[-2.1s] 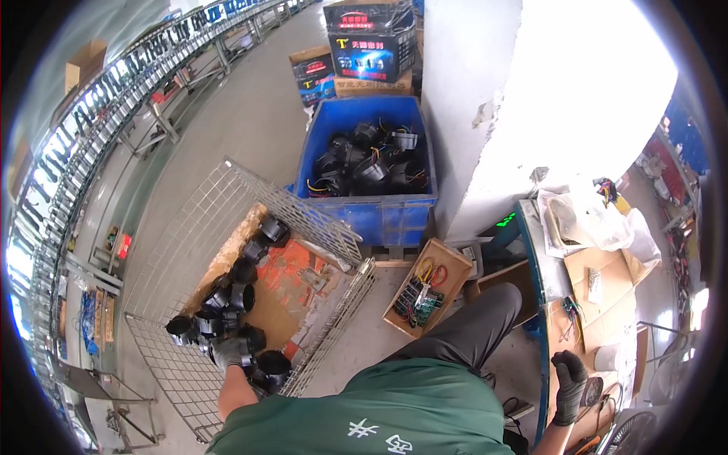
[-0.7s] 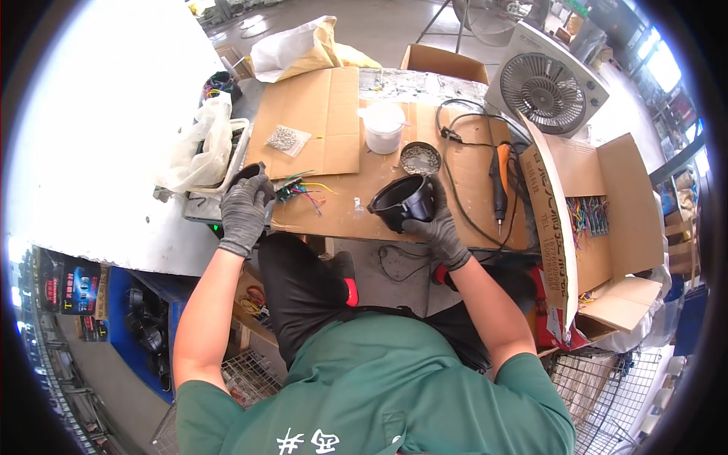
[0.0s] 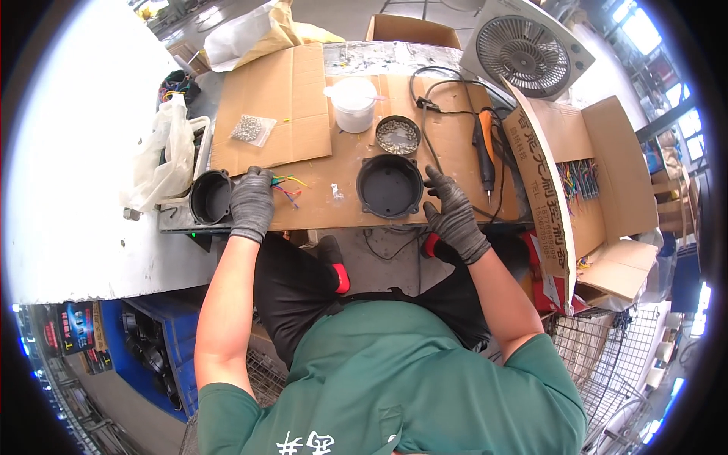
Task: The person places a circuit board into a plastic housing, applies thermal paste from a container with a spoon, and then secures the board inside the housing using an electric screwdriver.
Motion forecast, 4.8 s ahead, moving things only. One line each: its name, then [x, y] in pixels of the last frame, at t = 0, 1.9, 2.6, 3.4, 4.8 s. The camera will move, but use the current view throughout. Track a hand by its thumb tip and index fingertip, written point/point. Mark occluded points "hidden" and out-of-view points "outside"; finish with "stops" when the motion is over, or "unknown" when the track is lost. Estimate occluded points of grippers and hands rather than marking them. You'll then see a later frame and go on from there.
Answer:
circuit board with colored wires: [273, 184] [376, 230] [307, 236] [299, 229] [329, 210]
pink plastic spoon: [371, 99] [371, 99] [375, 97] [372, 89] [365, 180]
left hand: [266, 185]/[268, 178] [347, 266]/[326, 230] [311, 250]/[314, 242] [294, 234]/[302, 230] [320, 216]/[338, 222]
right hand: [425, 206]/[425, 172] [370, 251]/[372, 220] [378, 95]/[390, 91] [378, 83]/[381, 86] [398, 163]/[385, 161]

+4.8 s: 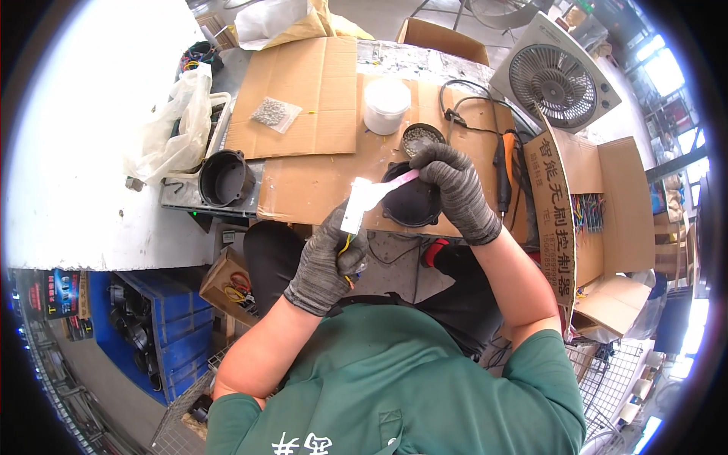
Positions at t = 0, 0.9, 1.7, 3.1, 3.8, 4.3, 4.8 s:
circuit board with colored wires: [354, 210] [353, 218] [339, 218] [345, 210] [339, 213] [340, 212] [359, 202]
pink plastic spoon: [392, 184] [396, 196] [394, 93] [376, 213] [385, 186] [406, 98] hidden
left hand: [342, 215]/[358, 224] [341, 236]/[359, 228] [326, 221]/[348, 209] [333, 220]/[351, 235] [324, 217]/[350, 217] [325, 224]/[337, 213] [355, 216]/[355, 209]
right hand: [427, 172]/[414, 169] [426, 188]/[415, 183] [403, 103]/[397, 100] [413, 212]/[401, 201] [426, 186]/[416, 178] [417, 93]/[409, 91] [445, 165]/[440, 155]

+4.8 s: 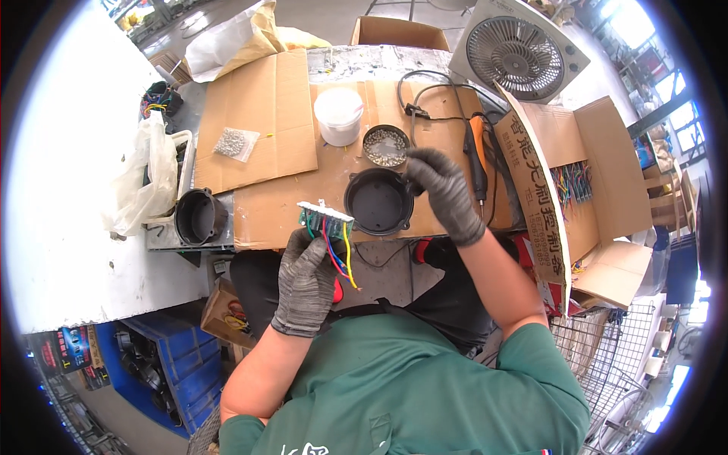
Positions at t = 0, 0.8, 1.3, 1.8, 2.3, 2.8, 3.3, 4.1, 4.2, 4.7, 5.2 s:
round black plastic housing: [379, 201] [379, 201] [380, 201] [365, 212] [363, 211] [363, 214] [365, 208] stops
circuit board with colored wires: [325, 221] [391, 208] [343, 187] [350, 198] [371, 223] [373, 219] [366, 216] stops
orange and black electric screwdriver: [477, 157] [477, 157] [477, 157] [477, 157] [477, 157] [477, 157] [474, 146] [485, 173] [491, 180] [474, 235] [447, 208]
left hand: [320, 238]/[321, 229] [354, 232]/[344, 211] [336, 207]/[332, 185] [338, 215]/[339, 197] [358, 244]/[365, 216] [356, 226]/[368, 218] [379, 151]/[385, 148] [378, 143]/[377, 141] [368, 157]/[371, 153] [357, 289]/[356, 272] [351, 276]/[352, 268]
right hand: [408, 166]/[402, 156] [405, 226]/[405, 245] [412, 190]/[403, 188] [402, 197]/[402, 182] [413, 220]/[408, 205] [430, 209]/[428, 192] [470, 163]/[480, 143] [496, 172]/[463, 155] [504, 187]/[466, 155] [480, 271]/[442, 184] [465, 222]/[443, 140]

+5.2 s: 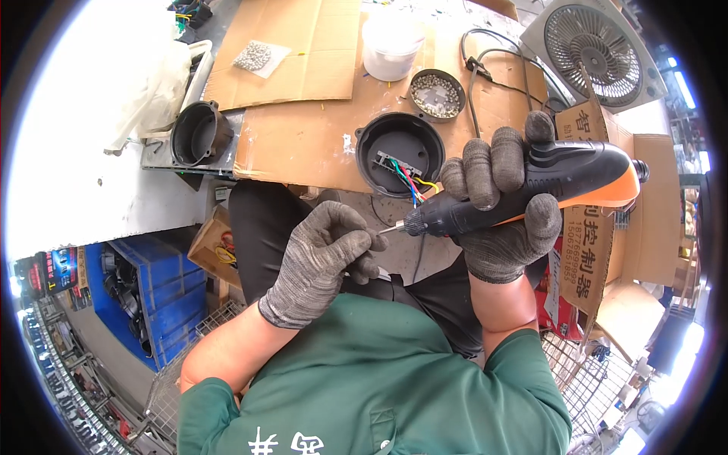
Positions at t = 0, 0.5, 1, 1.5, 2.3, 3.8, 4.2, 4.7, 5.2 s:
orange and black electric screwdriver: [529, 185] [524, 167] [527, 164] [524, 159] [537, 154] [473, 142] [476, 136] [481, 123] [597, 155]
small silver screw: [377, 233] [377, 225] [378, 222] [381, 226] [420, 145] hidden hidden hidden hidden
left hand: [365, 236]/[369, 226] [367, 222]/[369, 207] [379, 223]/[379, 216] [370, 226]/[383, 216] [365, 171]/[382, 139] [388, 172]/[390, 157] [391, 171]/[395, 158] [390, 166]/[391, 151] [427, 102]/[439, 94]
right hand: [548, 214]/[540, 96] [552, 182]/[530, 92] [557, 184]/[532, 93] [564, 172]/[535, 89] [569, 186]/[571, 103] [418, 173]/[448, 93] [403, 152]/[417, 78] [400, 152]/[412, 98] [560, 152]/[584, 87]

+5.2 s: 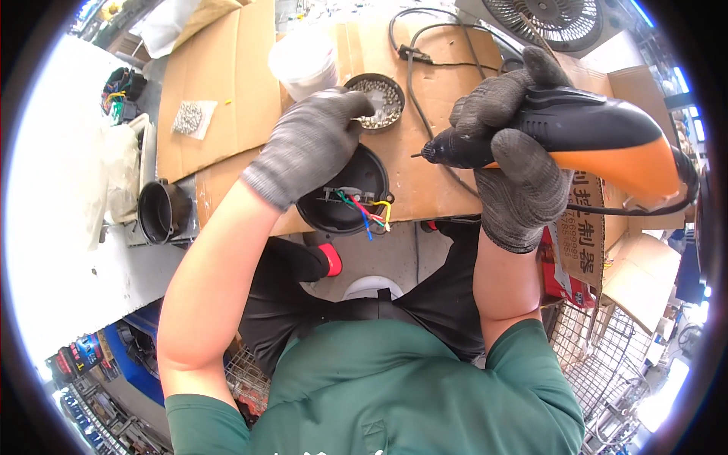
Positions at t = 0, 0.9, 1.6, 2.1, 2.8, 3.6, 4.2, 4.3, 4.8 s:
round black plastic housing: [344, 190] [344, 190] [344, 190] [344, 190] [344, 190] [344, 189] [359, 197] stops
orange and black electric screwdriver: [557, 136] [545, 138] [489, 164] [461, 155] [452, 169] [408, 145] [354, 141] [355, 141] [323, 138]
small silver screw: hidden hidden [340, 233] [335, 231] [332, 231] [294, 174] hidden hidden hidden
left hand: [353, 118]/[366, 103] [362, 134]/[368, 123] [334, 238]/[340, 224] [332, 237]/[338, 225] [322, 232]/[337, 229] [321, 213]/[292, 163] [333, 209]/[317, 161] stops
right hand: [502, 148]/[519, 43] [564, 139]/[551, 55] [524, 168]/[499, 63] [497, 154]/[469, 58] [487, 179]/[472, 60] [413, 156]/[442, 42] [341, 181]/[355, 83] [339, 181]/[353, 82] [291, 180]/[308, 94]

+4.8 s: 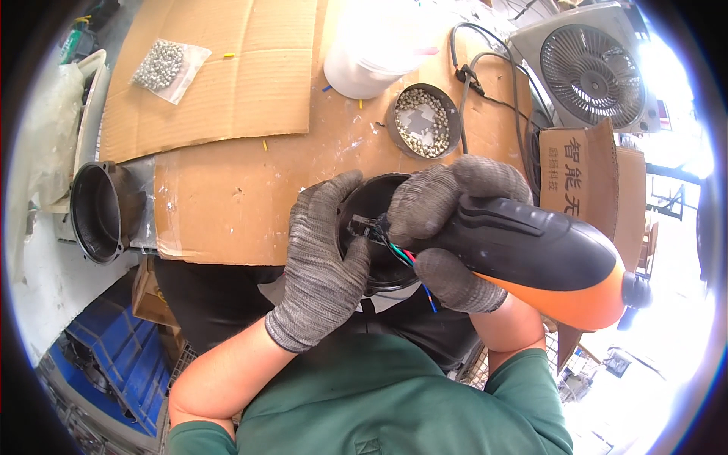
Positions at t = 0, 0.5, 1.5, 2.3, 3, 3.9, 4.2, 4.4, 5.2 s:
round black plastic housing: [384, 233] [361, 233] [373, 220] [358, 215] [349, 223] [346, 220] [350, 222] [364, 221] [355, 255]
circuit board with colored wires: [373, 230] [373, 230] [373, 230] [373, 230] [373, 230] [373, 230] [373, 230] [373, 230] [361, 269]
orange and black electric screwdriver: [523, 253] [497, 272] [428, 150] [540, 190] [491, 193] [433, 195] [441, 192] [523, 175] [518, 147]
left hand: [359, 240]/[353, 182] [385, 233]/[355, 179] [356, 203]/[350, 157] [333, 218]/[332, 163] [332, 234]/[327, 167] [341, 208]/[331, 168] [344, 203]/[334, 168] [341, 211]/[333, 162] [348, 293]/[328, 283]
right hand: [435, 278]/[468, 137] [485, 247]/[379, 181] [360, 228]/[358, 165] [462, 256]/[483, 200] [439, 251]/[451, 177] [395, 269]/[410, 182] [401, 269]/[429, 175] [459, 247]/[489, 173] [506, 147]/[525, 119]

